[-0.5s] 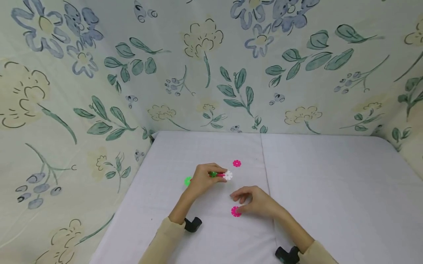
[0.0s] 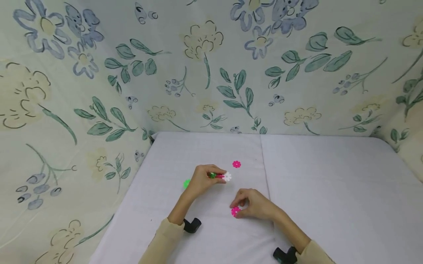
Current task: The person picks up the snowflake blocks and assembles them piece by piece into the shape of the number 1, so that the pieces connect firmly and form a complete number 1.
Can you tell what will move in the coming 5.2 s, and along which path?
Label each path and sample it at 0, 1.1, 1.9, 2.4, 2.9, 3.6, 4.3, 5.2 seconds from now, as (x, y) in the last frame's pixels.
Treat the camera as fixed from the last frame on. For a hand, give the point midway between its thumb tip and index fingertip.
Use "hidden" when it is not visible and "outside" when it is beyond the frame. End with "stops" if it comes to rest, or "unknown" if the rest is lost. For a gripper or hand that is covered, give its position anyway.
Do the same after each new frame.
pink snowflake block: (235, 211) (241, 179) (240, 182) (238, 177) (230, 176) (226, 176) (232, 178) (237, 181)
pink snowflake block: (237, 164) (237, 164) (237, 164) (237, 164) (237, 164) (239, 168) (244, 178) (245, 180)
left hand: (230, 178) (235, 181) (237, 183) (237, 179) (232, 177) (229, 177) (235, 178) (239, 181)
right hand: (237, 214) (245, 182) (242, 184) (241, 178) (245, 167) (244, 168) (247, 180) (248, 182)

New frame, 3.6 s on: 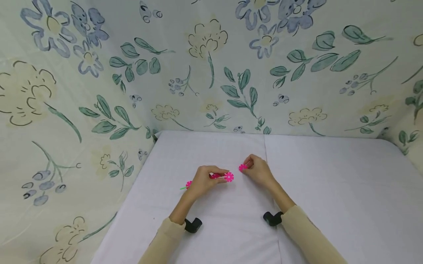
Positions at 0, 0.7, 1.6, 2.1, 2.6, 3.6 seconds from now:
multicolored snowflake block chain: (213, 176) (218, 176) (222, 178) (230, 187) (228, 198) (234, 195)
pink snowflake block: (229, 177) (235, 178) (240, 181) (245, 178) (246, 179) (241, 171)
pink snowflake block: (243, 168) (247, 178) (248, 181) (251, 175) (251, 175) (243, 164)
left hand: (232, 177) (238, 179) (242, 182) (245, 179) (244, 181) (242, 177)
right hand: (247, 168) (251, 181) (251, 183) (256, 175) (254, 172) (246, 178)

